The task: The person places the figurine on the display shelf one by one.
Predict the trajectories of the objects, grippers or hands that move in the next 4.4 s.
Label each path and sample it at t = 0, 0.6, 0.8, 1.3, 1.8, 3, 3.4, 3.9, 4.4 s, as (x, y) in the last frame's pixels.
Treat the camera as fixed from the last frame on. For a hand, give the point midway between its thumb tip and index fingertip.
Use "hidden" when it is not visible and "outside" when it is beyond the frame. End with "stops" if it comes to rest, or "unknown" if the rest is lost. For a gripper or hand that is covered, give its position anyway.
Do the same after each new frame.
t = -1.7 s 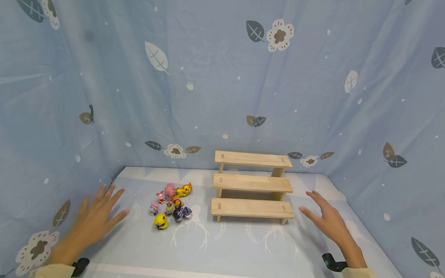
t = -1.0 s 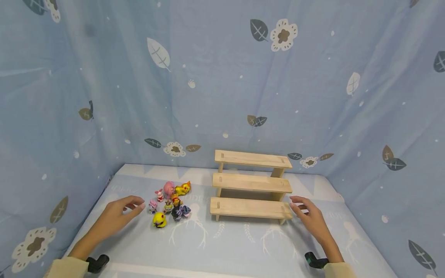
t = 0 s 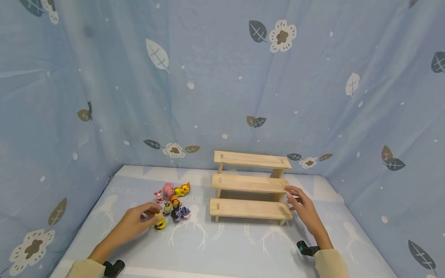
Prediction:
yellow round-headed Pikachu figurine: (160, 222) (159, 222) (159, 222) (160, 220) (165, 211) (178, 190) (185, 185) (199, 178) (216, 175)
left hand: (160, 214) (159, 221) (159, 222) (161, 219) (166, 209) (178, 187) (186, 182) (201, 176) (217, 173)

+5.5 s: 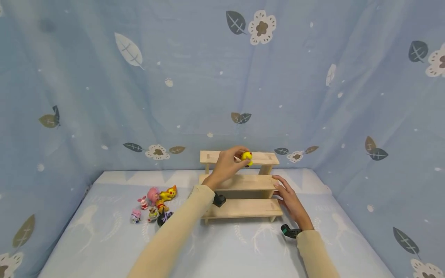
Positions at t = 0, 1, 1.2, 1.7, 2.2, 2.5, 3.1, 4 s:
yellow round-headed Pikachu figurine: (247, 159) (264, 155) stops
left hand: (249, 157) (266, 153) (266, 154) (256, 151) (234, 151) (220, 155) (186, 167) (152, 199)

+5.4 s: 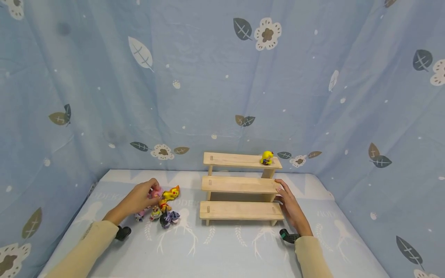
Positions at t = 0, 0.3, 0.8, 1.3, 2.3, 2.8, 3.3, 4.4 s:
pink hooded My Melody figurine: (156, 194) (156, 194) (155, 193) (154, 186) (165, 175) (173, 170) (186, 166) (229, 154)
left hand: (157, 195) (158, 193) (158, 194) (156, 186) (166, 175) (173, 169) (187, 165) (229, 153)

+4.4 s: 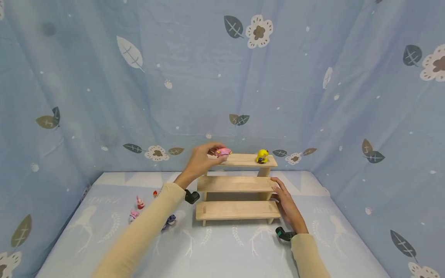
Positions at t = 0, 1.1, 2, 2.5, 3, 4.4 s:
pink hooded My Melody figurine: (223, 154) (244, 155) stops
left hand: (224, 153) (244, 153) (228, 157) (204, 172) (182, 189) (158, 219)

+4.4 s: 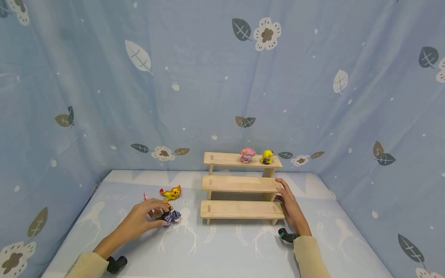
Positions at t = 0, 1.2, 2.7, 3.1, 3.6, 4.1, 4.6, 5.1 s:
black and purple Kuromi figurine: (167, 219) (168, 219) (170, 205) (174, 195) (182, 181) (190, 172) (198, 167) (208, 161)
left hand: (164, 218) (167, 221) (172, 207) (176, 195) (183, 181) (190, 173) (198, 168) (207, 160)

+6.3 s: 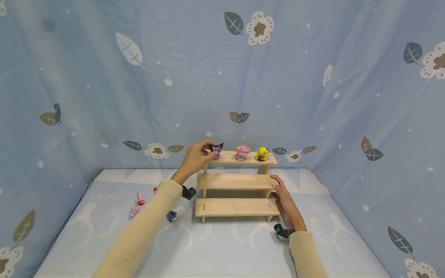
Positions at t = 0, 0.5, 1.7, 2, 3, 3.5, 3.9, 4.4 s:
small yellow-green figurine: (152, 210) (152, 210) (152, 210) (152, 210) (152, 210) (152, 209) (153, 207) (156, 198)
left hand: (216, 150) (217, 151) (183, 163) (170, 177) (154, 207) (154, 211) (155, 209) (155, 199)

